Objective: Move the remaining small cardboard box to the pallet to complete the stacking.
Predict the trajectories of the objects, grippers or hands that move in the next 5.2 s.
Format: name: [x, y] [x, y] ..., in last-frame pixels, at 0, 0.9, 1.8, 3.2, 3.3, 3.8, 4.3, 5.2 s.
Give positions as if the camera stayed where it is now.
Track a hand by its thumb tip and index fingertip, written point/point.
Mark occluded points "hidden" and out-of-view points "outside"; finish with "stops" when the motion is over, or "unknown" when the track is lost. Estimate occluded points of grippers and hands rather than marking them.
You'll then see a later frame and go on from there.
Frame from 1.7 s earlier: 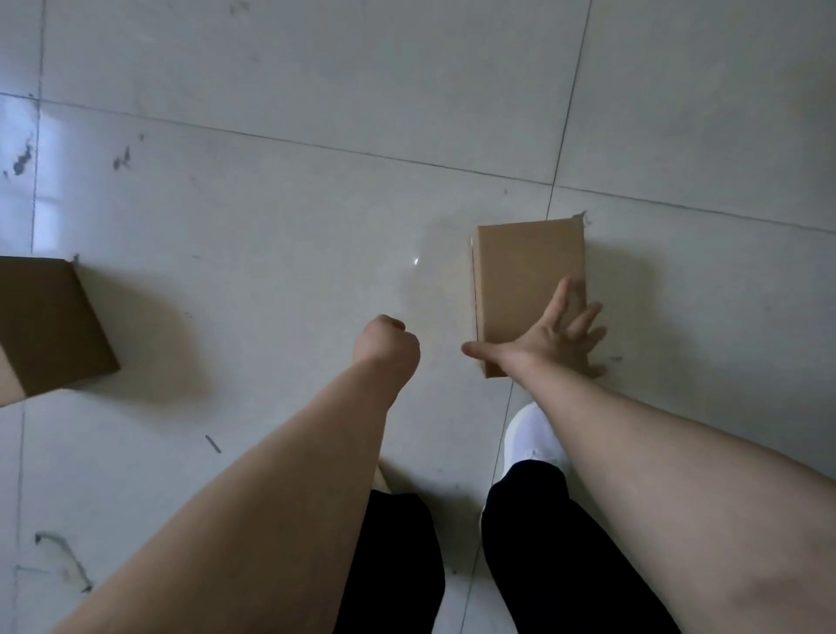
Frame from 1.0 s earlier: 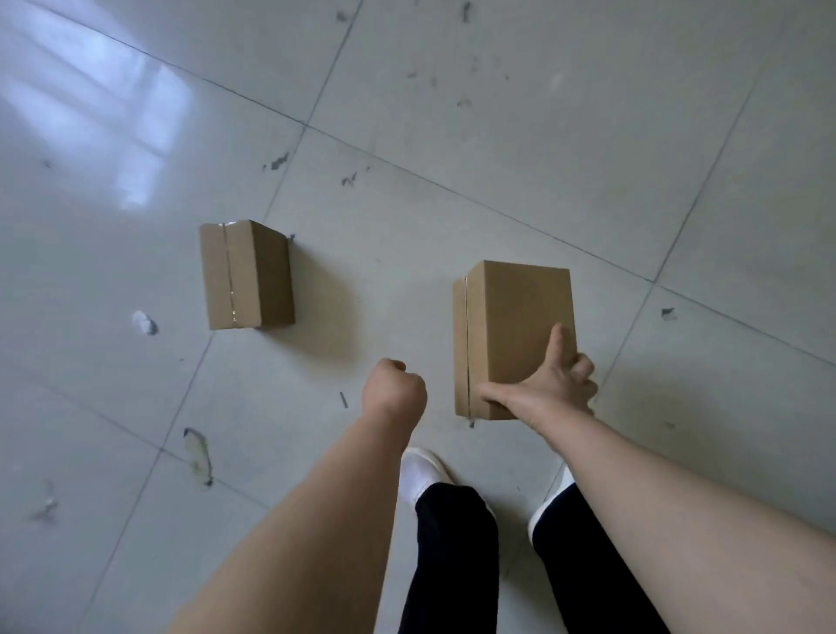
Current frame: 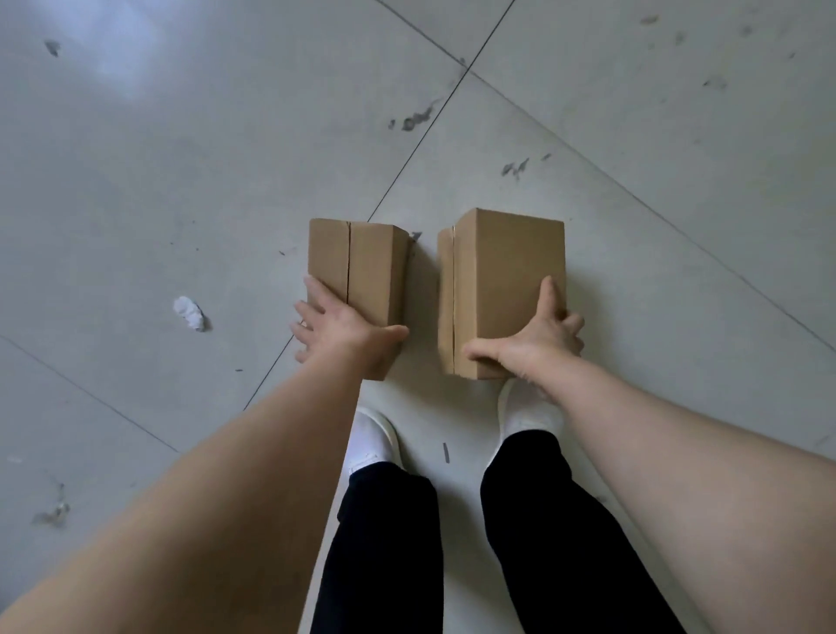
small cardboard box: [358, 290] [347, 321] hidden hidden hidden hidden hidden outside

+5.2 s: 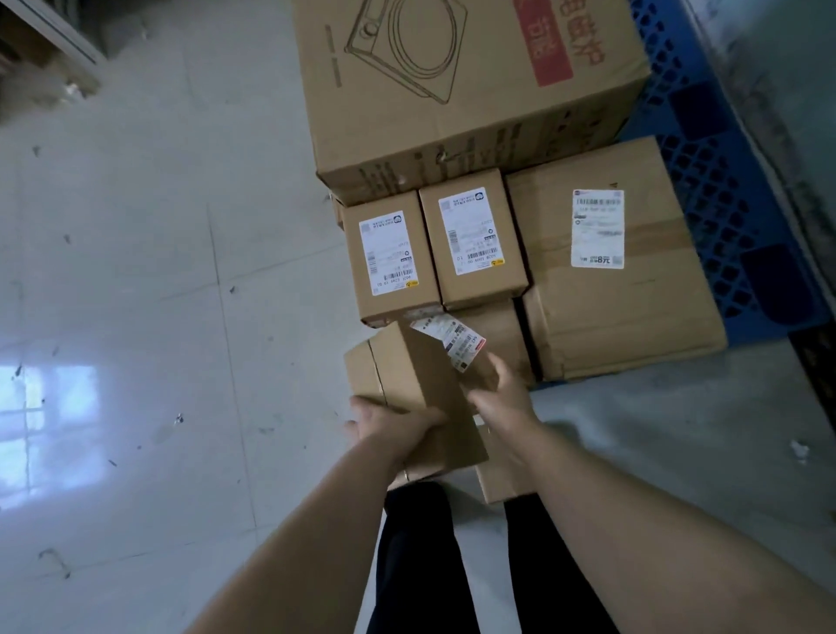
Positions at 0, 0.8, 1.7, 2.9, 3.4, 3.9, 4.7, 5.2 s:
small cardboard box: [500, 473] [500, 473] [500, 473] [500, 473] [451, 487] [433, 590] outside outside
small cardboard box: [413, 399] [468, 388] [491, 357] [492, 324] stops
left hand: [445, 413]/[368, 401] [434, 423]/[437, 379] [482, 416]/[457, 387] unknown
right hand: [467, 390]/[483, 350] [446, 384]/[519, 353] [538, 385]/[544, 357] [458, 536]/[447, 528] [433, 489]/[447, 483] [439, 538]/[452, 534] outside outside

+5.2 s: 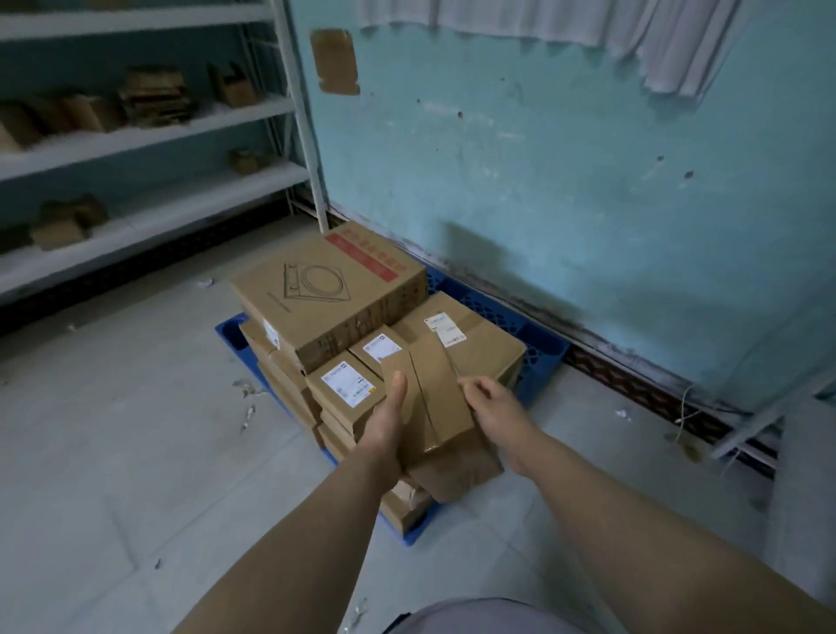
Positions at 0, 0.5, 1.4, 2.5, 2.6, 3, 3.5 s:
small cardboard box: [441, 418] [405, 428] [401, 448] stops
small cardboard box: [425, 404] [425, 404] [445, 412] [442, 406] stops
left hand: [409, 363]/[417, 400] [371, 417]/[377, 439] [411, 465]/[393, 477] [418, 462]/[406, 467] [422, 460]/[406, 471] [388, 422]/[393, 421] [368, 371]/[371, 370]
right hand: [463, 382]/[452, 383] [391, 425]/[425, 421] [454, 431]/[455, 420] [473, 429]/[472, 410] [471, 426]/[473, 411] [452, 390]/[444, 390] [462, 377]/[458, 375]

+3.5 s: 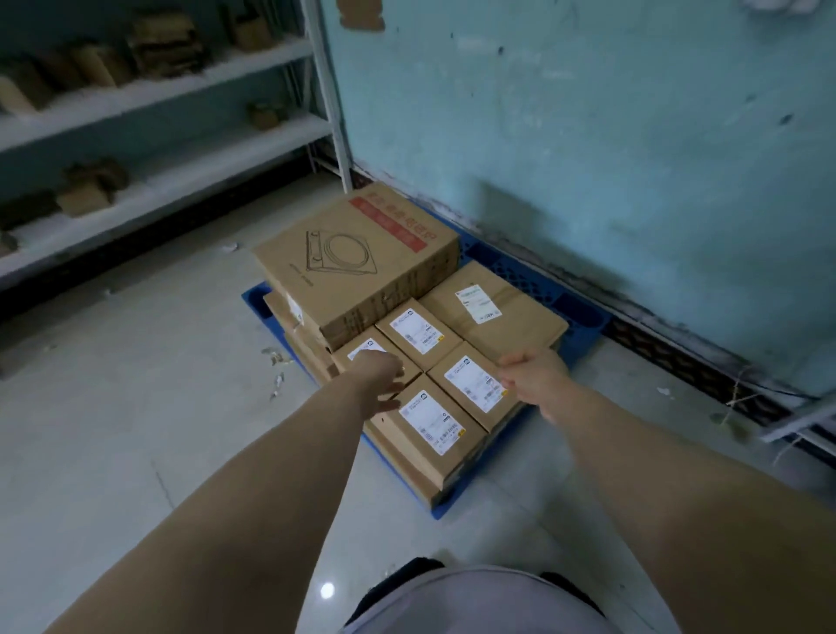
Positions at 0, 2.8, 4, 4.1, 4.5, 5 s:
large plain taped cardboard box: [300, 340] [300, 340] [329, 333] [329, 333] [325, 337] [314, 342]
left hand: [398, 364]/[402, 364] [212, 335]/[216, 338] [294, 334]/[295, 321] [294, 334]/[294, 320] [289, 340]/[289, 325] [285, 336]/[283, 319]
right hand: [504, 372]/[499, 369] [249, 368]/[258, 366] [330, 382]/[356, 386] [332, 385]/[354, 386] [331, 390]/[346, 392] [323, 383]/[340, 388]

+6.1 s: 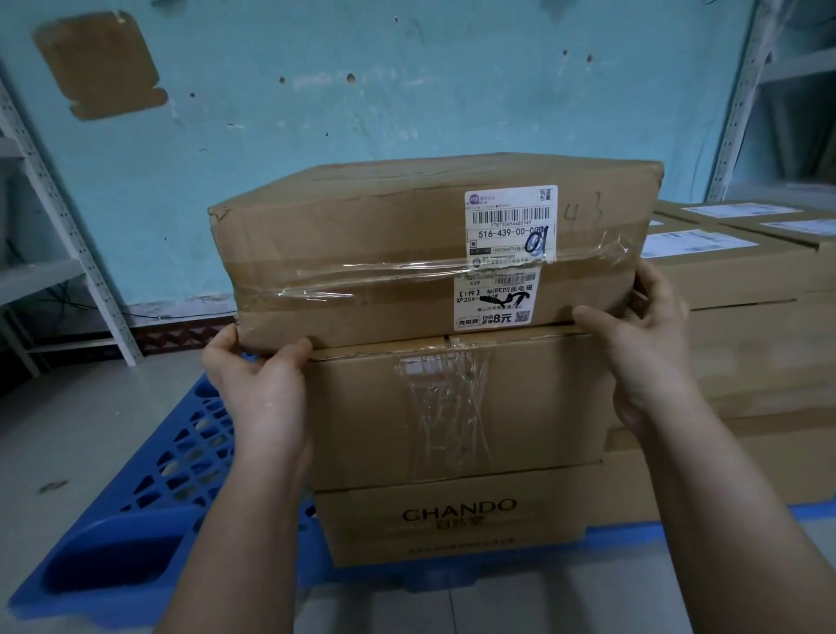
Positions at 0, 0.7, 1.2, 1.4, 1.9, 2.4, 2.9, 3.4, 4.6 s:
small cardboard box: [813, 248] [813, 248] [813, 248] [813, 248] [813, 248] [813, 248] [813, 248] [813, 248] outside
large induction cooker box: [438, 251] [418, 238] stops
worn tape-covered cardboard box: [758, 366] [758, 366] [758, 366] [758, 366] [758, 366] [758, 371] [753, 381] [775, 392] [804, 382]
left hand: [309, 337]/[249, 319] [407, 411]/[333, 367] [557, 489]/[547, 443] [596, 509]/[578, 463] [696, 442]/[627, 414] [658, 437]/[592, 392] [655, 432]/[599, 408] [668, 424]/[603, 416] [714, 323]/[762, 246]
right hand: [569, 310]/[615, 256] [596, 377]/[625, 334] [693, 446]/[705, 424] [766, 482]/[791, 461] outside/[834, 419] [812, 388]/outside [823, 403]/outside outside outside

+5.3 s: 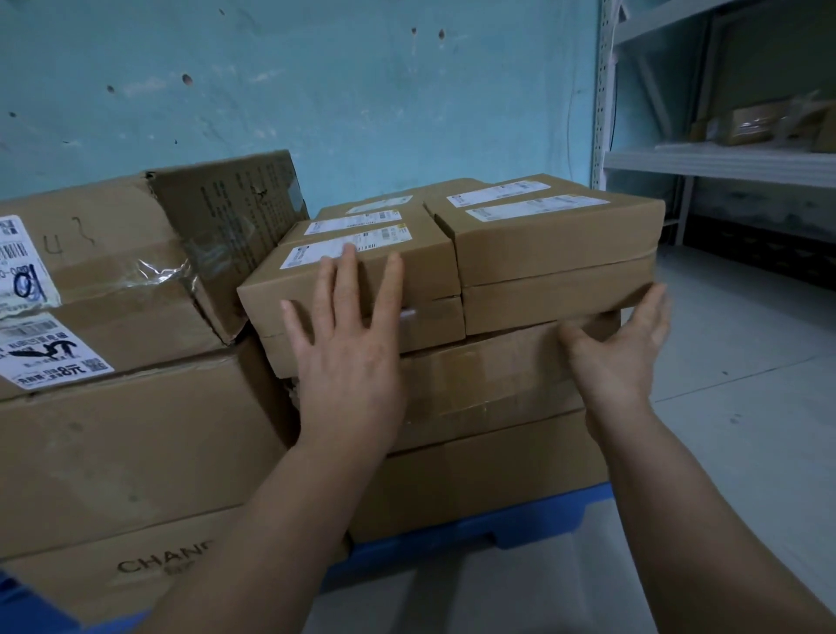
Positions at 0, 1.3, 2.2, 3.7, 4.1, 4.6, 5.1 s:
small cardboard box: [551, 259] [538, 224] stops
left hand: [367, 346]/[385, 251] [566, 9]/[550, 100] outside [611, 25]/[614, 33] [520, 104]/[520, 130] [453, 184]/[424, 198] [451, 191]/[426, 205]
right hand: [571, 322]/[656, 282] [781, 90]/[761, 71] outside [501, 71]/[501, 87] [477, 121]/[477, 135] [423, 183]/[407, 200] [423, 191]/[399, 208]

